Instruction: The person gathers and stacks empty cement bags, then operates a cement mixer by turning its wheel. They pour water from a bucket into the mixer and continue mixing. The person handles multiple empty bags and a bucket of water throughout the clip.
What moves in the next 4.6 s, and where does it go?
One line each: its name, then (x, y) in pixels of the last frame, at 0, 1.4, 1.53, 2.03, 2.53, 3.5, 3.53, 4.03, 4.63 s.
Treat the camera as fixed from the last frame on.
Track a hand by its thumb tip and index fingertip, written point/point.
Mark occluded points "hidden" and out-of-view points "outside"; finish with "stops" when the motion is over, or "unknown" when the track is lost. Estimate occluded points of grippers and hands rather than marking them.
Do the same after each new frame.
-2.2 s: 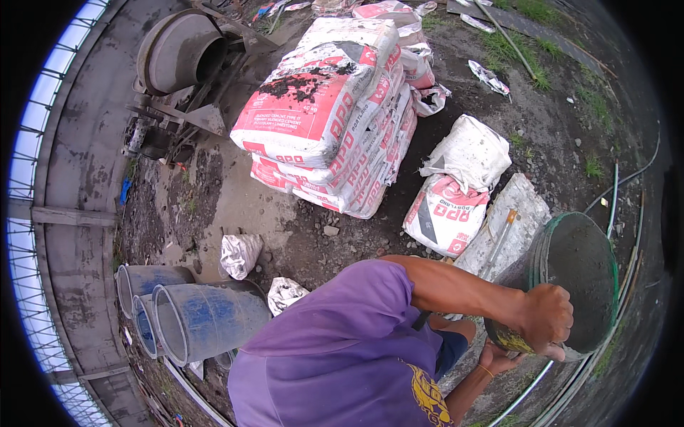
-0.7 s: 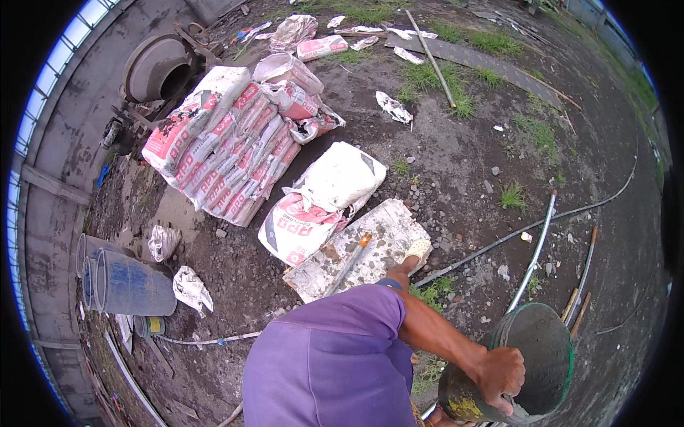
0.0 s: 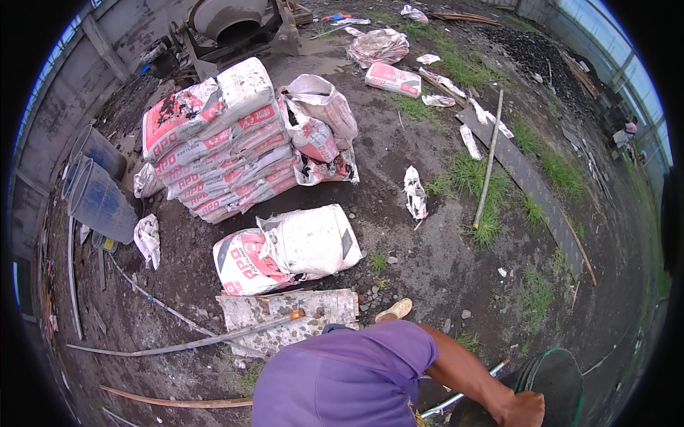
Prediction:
green bucket with yellow label: (534, 395) (433, 51) (413, 44) (306, 2) (219, 57) stops
left hand: outside (454, 44)/(443, 39) (430, 34)/(420, 29) outside (215, 54)/(200, 53) (280, 18)/(273, 22) (285, 13)/(278, 18) outside outside

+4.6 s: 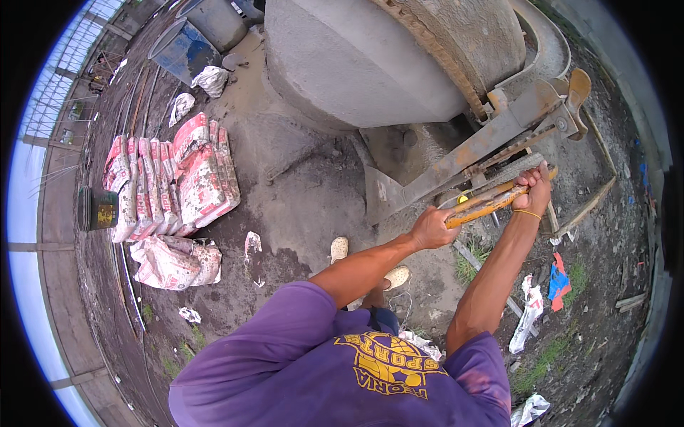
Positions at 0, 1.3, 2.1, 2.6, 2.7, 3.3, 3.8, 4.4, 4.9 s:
orange mixer handwheel: (498, 199) (466, 208) (491, 209) (487, 203) (484, 204) (480, 202) (471, 206) stops
gray cement mixer drum: (390, 56) (352, 20) (397, 51) (403, 51) (403, 50) (404, 52) (376, 41) stops
left hand: (458, 228)/(456, 218) (501, 220)/(484, 211) (238, 296)/(246, 307) (264, 261)/(268, 270) (263, 269)/(266, 277) (276, 327)/(271, 329) (266, 355)/(260, 359) (244, 356)/(243, 359) (228, 362)/(229, 366)
right hand: (545, 161)/(540, 173) (439, 231)/(440, 232) (458, 259)/(467, 266) (467, 238)/(479, 242) (465, 236)/(478, 241) (460, 241)/(480, 234) (449, 275)/(485, 285) (324, 275)/(341, 263) (217, 243)/(226, 229)

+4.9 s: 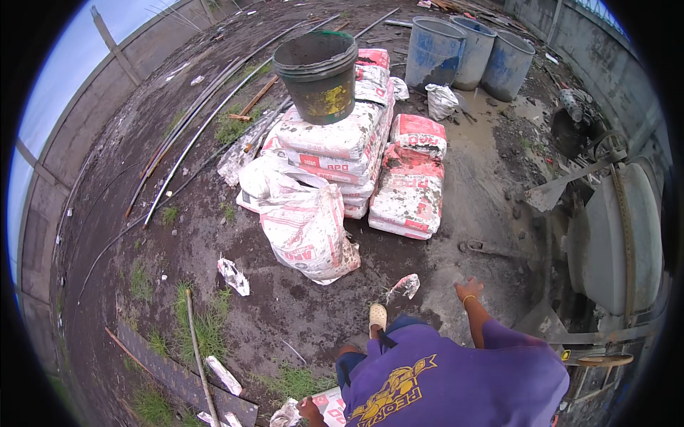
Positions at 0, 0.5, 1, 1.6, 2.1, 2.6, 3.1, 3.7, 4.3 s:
left hand: (309, 394)/(301, 397) (275, 314)/(273, 315) (321, 199)/(323, 195) (476, 328)/(474, 320) (591, 381)/(588, 371) (619, 368)/(620, 353) (606, 360)/(601, 356) (567, 366)/(569, 353) (384, 351)/(379, 355)
right hand: (455, 286)/(472, 280) (454, 325)/(461, 328) (373, 390)/(370, 399) (363, 423)/(358, 417) outside/(375, 422) outside outside outside (553, 354)/(551, 355)

